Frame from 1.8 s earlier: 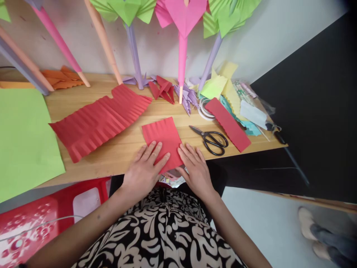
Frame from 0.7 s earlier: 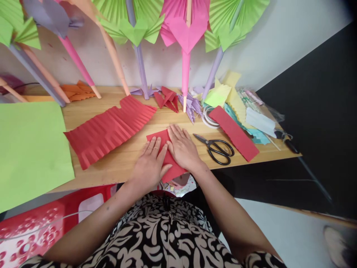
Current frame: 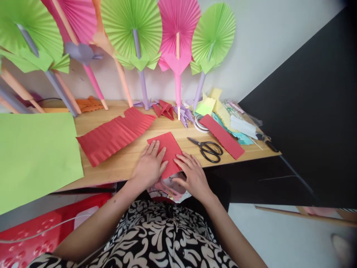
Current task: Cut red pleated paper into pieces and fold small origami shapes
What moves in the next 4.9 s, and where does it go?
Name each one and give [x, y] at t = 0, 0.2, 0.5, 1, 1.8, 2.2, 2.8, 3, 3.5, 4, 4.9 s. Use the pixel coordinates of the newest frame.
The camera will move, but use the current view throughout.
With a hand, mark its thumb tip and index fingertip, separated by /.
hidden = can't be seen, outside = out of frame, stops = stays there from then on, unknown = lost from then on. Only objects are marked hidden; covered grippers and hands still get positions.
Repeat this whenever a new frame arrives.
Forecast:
small red pleated paper square: [167, 153] [168, 153] [167, 154] [167, 153] [168, 153] [168, 154] [169, 153] [169, 154] [177, 151] [173, 127] [171, 128]
left hand: [166, 160]/[164, 149] [167, 162]/[167, 153] [174, 184]/[176, 163] [173, 186]/[177, 162] [168, 172]/[176, 163] [167, 171]/[175, 163] [166, 170]/[176, 164] [166, 171]/[176, 164] [179, 155]/[178, 158] [170, 114]/[169, 117] [171, 118]/[170, 123]
right hand: [174, 175]/[173, 160] [176, 171]/[174, 160] [177, 171]/[174, 161] [179, 169]/[173, 161] [180, 169]/[174, 162] [180, 169]/[175, 162] [182, 169]/[175, 163] [181, 169]/[175, 163] [190, 155]/[187, 153] [180, 126]/[177, 130] [186, 120]/[183, 118]

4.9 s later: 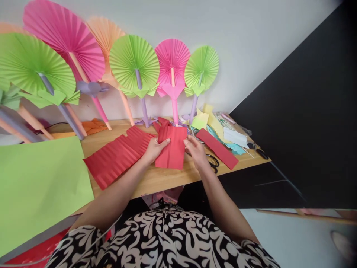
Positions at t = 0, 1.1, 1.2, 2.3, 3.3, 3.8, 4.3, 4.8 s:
small red pleated paper square: [171, 147] [174, 155] [174, 155] [172, 142] [246, 142] [224, 130] [214, 130] [214, 130]
left hand: [172, 139]/[170, 141] [169, 139]/[168, 142] [170, 140]/[170, 141] [169, 139]/[168, 140] [176, 179]/[179, 176] [159, 217]/[168, 212] [161, 215]/[170, 213] [146, 184]/[149, 176]
right hand: [184, 140]/[181, 137] [186, 144]/[184, 141] [178, 148]/[178, 147] [182, 155]/[184, 158] [252, 159]/[254, 162] [236, 140]/[236, 141] [233, 140]/[232, 136] [223, 163]/[224, 153]

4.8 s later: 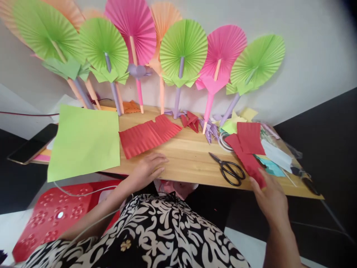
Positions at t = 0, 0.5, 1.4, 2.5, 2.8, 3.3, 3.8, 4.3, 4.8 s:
large red pleated paper sheet: [149, 136] [157, 144] [173, 161] [173, 162] [171, 160] stops
black scissors: [228, 169] [228, 169] [228, 169] [225, 168] [234, 177] [211, 199] [210, 206] [209, 206] [206, 205]
left hand: [164, 168]/[169, 162] [163, 152]/[170, 146] [160, 162]/[159, 150] [177, 185]/[184, 171] [176, 180]/[184, 173] [178, 180]/[185, 173] [178, 178]/[186, 172] [180, 174]/[186, 168] [181, 173]/[185, 166]
right hand: [252, 177]/[256, 167] [211, 168]/[209, 157] [185, 158]/[186, 146] [231, 176]/[226, 165] [231, 183]/[233, 166] [212, 208]/[200, 186] [208, 204]/[198, 188] [207, 205]/[196, 191] [205, 203]/[193, 192]

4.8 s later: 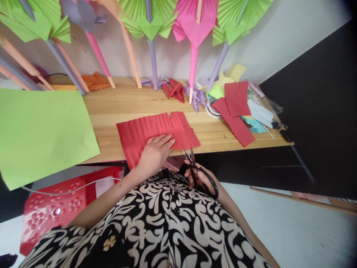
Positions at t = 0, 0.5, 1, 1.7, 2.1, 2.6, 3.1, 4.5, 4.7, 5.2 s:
large red pleated paper sheet: [156, 137] [155, 137] [156, 137] [156, 139] [156, 139] [155, 138] [156, 138] [157, 137] [157, 138] [157, 145]
black scissors: [198, 172] [192, 171] [190, 172] [187, 167] [187, 166] [188, 166] [187, 166] [187, 166] [188, 166] [189, 170]
left hand: [170, 148]/[174, 140] [170, 149]/[173, 141] [170, 149]/[174, 141] [166, 153]/[173, 147] [167, 154]/[174, 147] [166, 154]/[173, 146] [165, 153]/[172, 145] [166, 156]/[169, 142] [161, 157]/[168, 144] [163, 161]/[172, 149]
right hand: [196, 171]/[185, 163] [189, 169]/[178, 160] [186, 169]/[176, 163] [182, 161]/[178, 161] [182, 161]/[179, 162] [182, 161]/[180, 164] [182, 161]/[181, 164] [182, 160]/[182, 167] [183, 160]/[183, 168] [183, 168]/[182, 169]

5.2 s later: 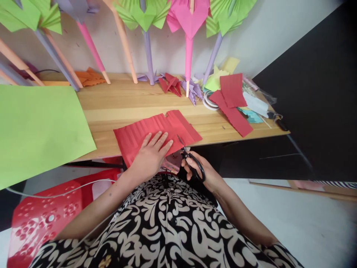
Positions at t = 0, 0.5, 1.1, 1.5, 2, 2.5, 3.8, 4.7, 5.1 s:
large red pleated paper sheet: [156, 138] [157, 139] [156, 139] [157, 139] [157, 138] [160, 139] [162, 135] [158, 127] [161, 130]
black scissors: [191, 160] [191, 158] [190, 157] [189, 156] [192, 155] [192, 154] [201, 140] [195, 118] [196, 116]
left hand: [163, 154]/[171, 142] [165, 157]/[173, 145] [165, 157]/[173, 146] [166, 157]/[173, 146] [166, 158]/[175, 146] [166, 148]/[167, 133] [166, 111]/[167, 111] [163, 101]/[165, 103] [164, 104]/[167, 100]
right hand: [185, 158]/[183, 160] [186, 154]/[183, 161] [184, 152]/[186, 160] [184, 152]/[186, 159] [187, 152]/[187, 158] [187, 151]/[189, 159] [194, 141]/[196, 140] [186, 118]/[192, 121] [185, 118]/[193, 123]

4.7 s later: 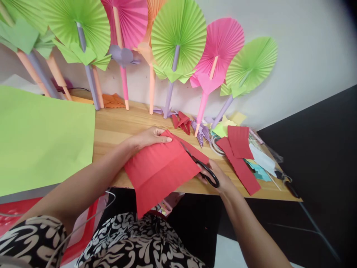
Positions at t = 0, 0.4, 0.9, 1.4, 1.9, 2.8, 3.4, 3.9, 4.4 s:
large red pleated paper sheet: [162, 165] [164, 169] [164, 170] [168, 172] [162, 171] [163, 170] [166, 172] [164, 175] [167, 173]
left hand: [173, 141]/[174, 142] [173, 145]/[177, 139] [173, 143]/[175, 140] [174, 141]/[168, 144] [173, 140]/[169, 143] [174, 145]/[172, 148] [174, 147]/[177, 145] [173, 150]/[176, 145] [174, 145]/[175, 145]
right hand: [193, 166]/[198, 168] [192, 165]/[199, 169] [193, 171]/[201, 172] [195, 169]/[190, 158] unknown

